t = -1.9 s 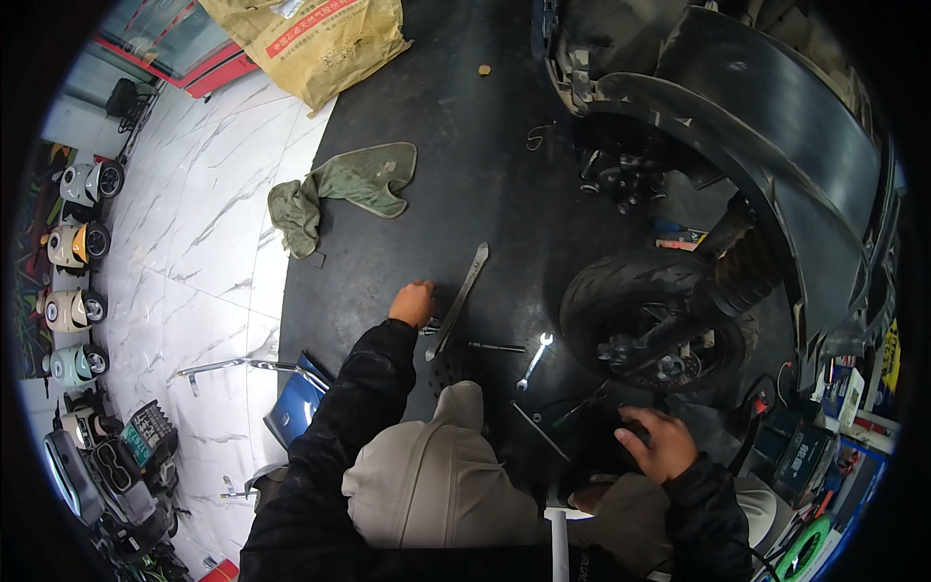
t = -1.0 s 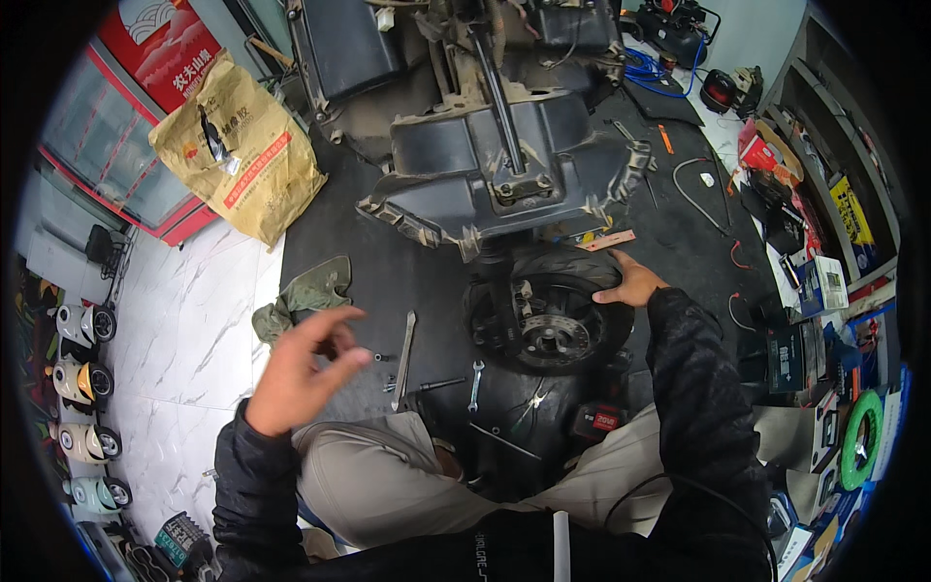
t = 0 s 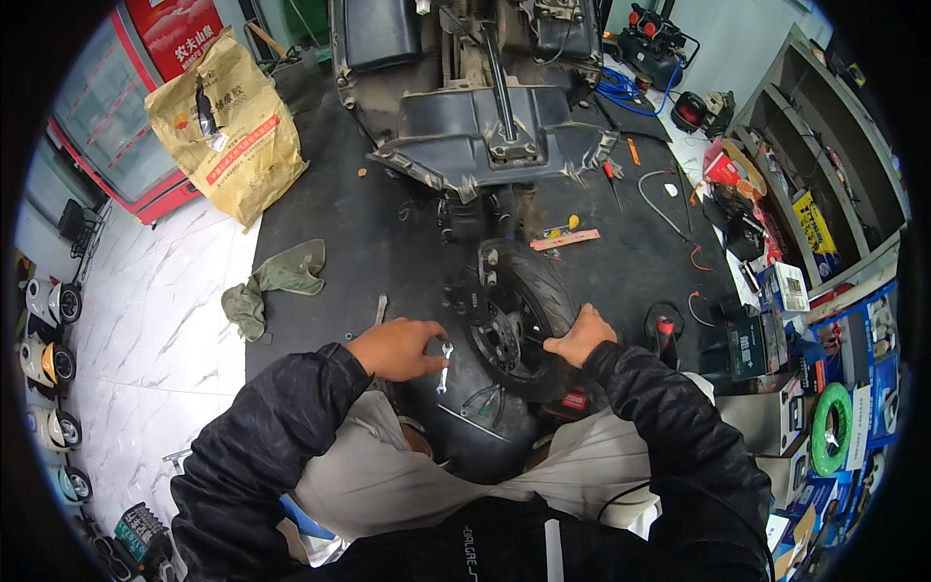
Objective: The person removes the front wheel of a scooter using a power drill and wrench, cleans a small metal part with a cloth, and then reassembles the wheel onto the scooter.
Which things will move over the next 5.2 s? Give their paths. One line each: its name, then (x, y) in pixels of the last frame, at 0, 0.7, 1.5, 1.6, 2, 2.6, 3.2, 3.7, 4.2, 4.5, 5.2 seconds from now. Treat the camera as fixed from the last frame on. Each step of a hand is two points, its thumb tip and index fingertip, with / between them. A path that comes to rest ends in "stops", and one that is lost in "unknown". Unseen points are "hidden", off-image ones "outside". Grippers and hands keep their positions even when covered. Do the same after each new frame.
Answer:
black scooter wheel with tire: (518, 323) (492, 345) (457, 327) (457, 329) (455, 327) (457, 326) (458, 325) (459, 324) stops
left hand: (446, 364)/(441, 339) (513, 363)/(462, 315) (441, 337)/(400, 302) (437, 333)/(400, 300) (432, 332)/(393, 297) (435, 333)/(391, 295) (434, 331)/(394, 309) (434, 332)/(393, 303) (395, 299)/(372, 255) (406, 353)/(399, 311) (455, 427)/(451, 411)
right hand: (549, 343)/(583, 318) (492, 427)/(515, 402) (481, 427)/(483, 405) (480, 428)/(482, 406) (479, 437)/(479, 415) (483, 446)/(484, 427) (481, 446)/(482, 427) (514, 394)/(519, 390) (586, 325)/(591, 321) (597, 325)/(609, 315) (575, 323)/(584, 315)

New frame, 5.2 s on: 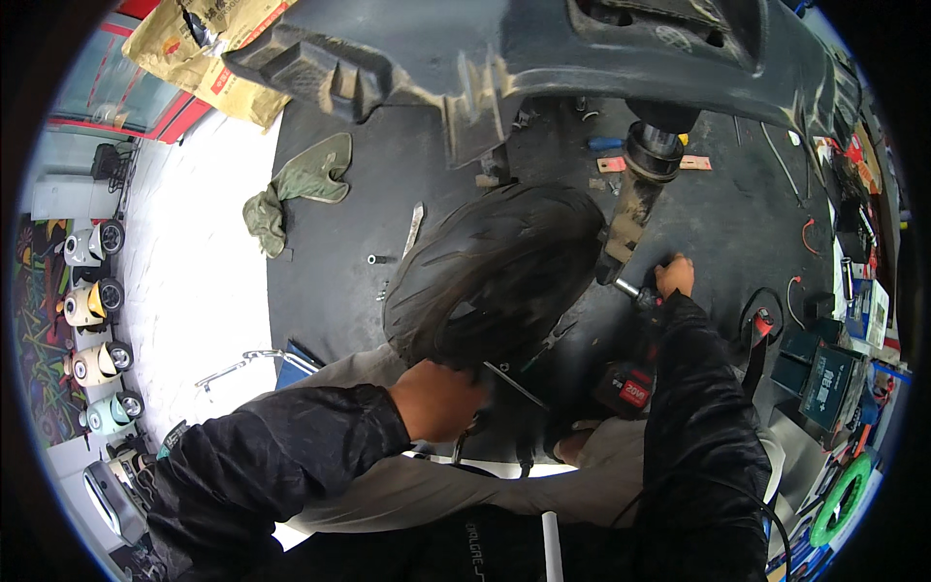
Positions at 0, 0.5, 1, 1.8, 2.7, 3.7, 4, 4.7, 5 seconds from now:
long silver axle bolt: (514, 384) (514, 384) (527, 390) (525, 388) (521, 385) outside outside outside outside
small metal washer: (679, 271) (679, 271) (679, 271) (671, 264) (664, 268) (653, 495) (611, 488) (633, 481) (641, 500)
left hand: (477, 421)/(477, 393) (517, 407)/(515, 395) (517, 389)/(516, 384) (515, 391)/(514, 385) (515, 390)/(511, 385) (452, 506)/(472, 467) (438, 486)/(455, 451) (451, 468)/(468, 438) (455, 471)/(472, 446)
right hand: (659, 268)/(672, 260) (664, 276)/(673, 266) (665, 281)/(672, 278) (664, 269)/(672, 265) (654, 275)/(665, 271) (699, 432)/(635, 417) (655, 418)/(588, 417) (660, 415)/(614, 441) (676, 434)/(622, 449)

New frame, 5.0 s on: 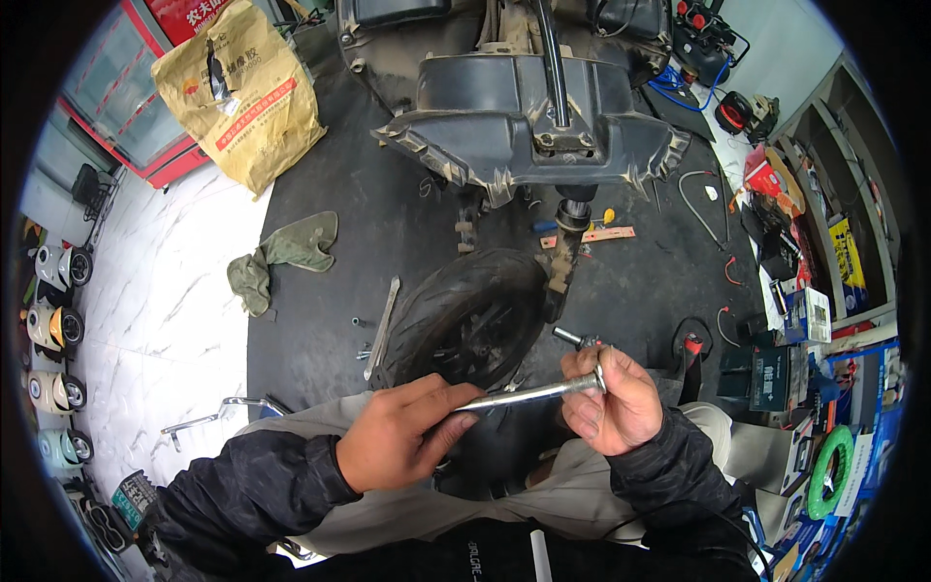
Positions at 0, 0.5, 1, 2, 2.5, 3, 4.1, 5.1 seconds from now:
long silver axle bolt: (502, 399) (497, 391) (497, 389) (502, 401) (496, 393) (494, 386) (309, 261) (384, 260)
small metal washer: (599, 380) (588, 361) (582, 359) (570, 380) (569, 372) (555, 368) hidden hidden
left hand: (468, 422)/(480, 396) (468, 418)/(478, 393) (474, 417)/(481, 393) (483, 421)/(494, 400) (478, 414)/(490, 390) (474, 410)/(485, 377) (307, 281)/(335, 264) (381, 304)/(384, 273)
right hand: (610, 354)/(579, 367) (610, 343)/(569, 339) (600, 345)/(562, 341) (598, 385)/(568, 345) (570, 391)/(556, 350) (566, 388)/(559, 333) (503, 424)/(509, 397) (472, 419)/(472, 414)

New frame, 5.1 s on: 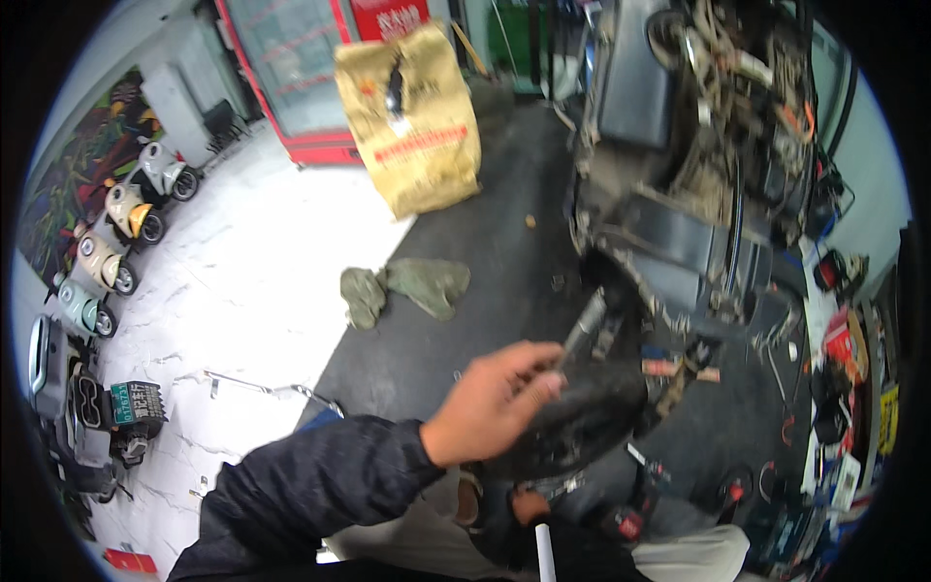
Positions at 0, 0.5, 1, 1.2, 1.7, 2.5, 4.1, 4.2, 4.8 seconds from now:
long silver axle bolt: (567, 349) (596, 382) (575, 410) (581, 416) (626, 457) (621, 459) hidden hidden (581, 451)
silver axle nut: hidden hidden (614, 431) (645, 405) (656, 434) (659, 447) hidden hidden (646, 457)
left hand: (555, 384)/(559, 358) (596, 392)/(604, 367) (558, 422)/(566, 400) (558, 430)/(566, 412) (590, 463)/(603, 447) (590, 467)/(606, 451) unknown
right hand: (517, 499)/(518, 495) (535, 487)/(537, 482) (616, 436)/(612, 420) (648, 409)/(645, 388) (666, 435)/(656, 417) (661, 461)/(660, 438) (654, 460)/(644, 474) (657, 458)/(646, 469) (663, 453)/(648, 466)

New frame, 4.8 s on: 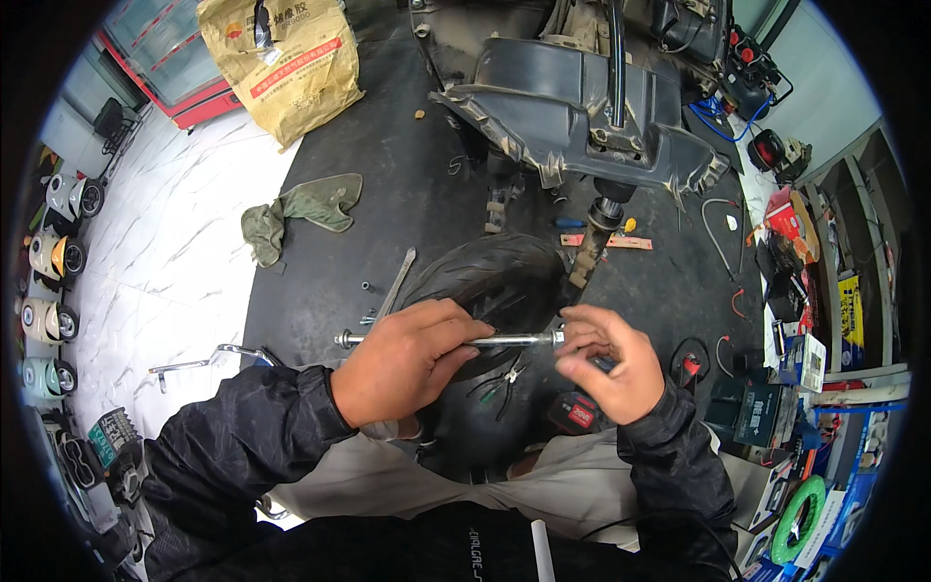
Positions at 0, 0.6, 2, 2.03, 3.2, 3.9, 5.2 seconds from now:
long silver axle bolt: (454, 339) (463, 352) (483, 371) (482, 374) (318, 306) stops
silver axle nut: (559, 338) (544, 352) (570, 378) (569, 383) hidden hidden hidden
left hand: (470, 358)/(489, 334) (467, 368)/(485, 343) (480, 391)/(502, 366) (480, 394)/(502, 370) (302, 288)/(298, 272) (462, 388)/(465, 372) (438, 504)/(427, 503)
right hand: (578, 331)/(566, 348) (551, 379)/(551, 327) (590, 375)/(549, 369) (589, 381)/(549, 375) (577, 362)/(587, 362) (587, 520)/(569, 525) (631, 452)/(637, 455)

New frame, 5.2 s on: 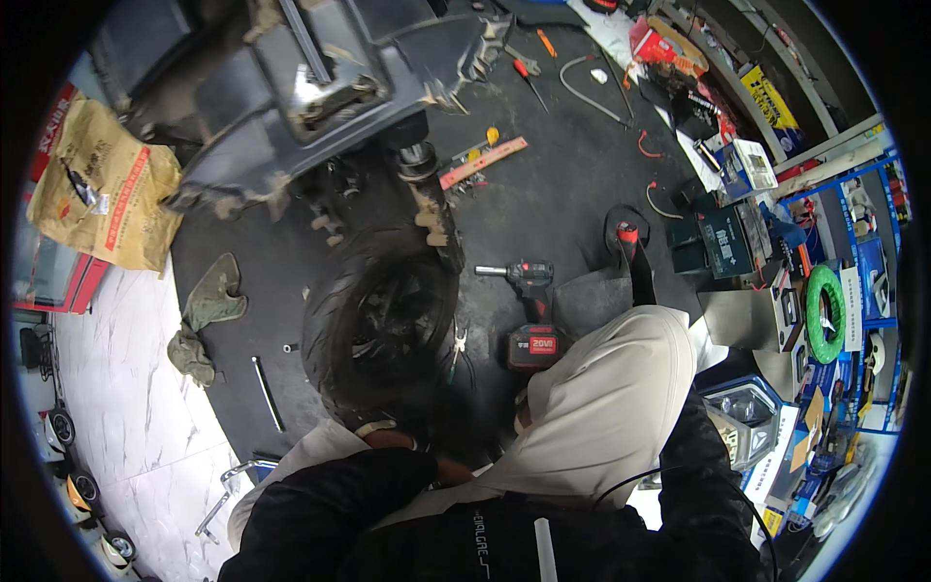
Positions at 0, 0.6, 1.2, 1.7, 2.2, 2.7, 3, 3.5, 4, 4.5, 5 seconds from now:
black scooter wheel with tire: (383, 323) (383, 323) (383, 323) (383, 323) (383, 323) (381, 312) (389, 321) (400, 431) (410, 422) (403, 423) (402, 424)
left hand: (476, 491)/(467, 495) (524, 492)/(516, 490) (507, 496)/(495, 477) (399, 562)/(380, 528) (364, 507)/(346, 481) (348, 323)/(292, 294) (370, 333)/(313, 319) (399, 430)/(340, 419) (427, 450)/(374, 448) (417, 444)/(366, 441) (416, 442)/(361, 440)
right hand: (619, 344)/(627, 342) (616, 369)/(625, 363) (595, 375)/(605, 368) (589, 383)/(596, 376) (600, 343)/(608, 333) (661, 348)/(667, 329) (583, 468)/(578, 426) (476, 395)/(492, 383) (428, 386)/(433, 410) (423, 400)/(424, 395) (422, 396)/(422, 393)

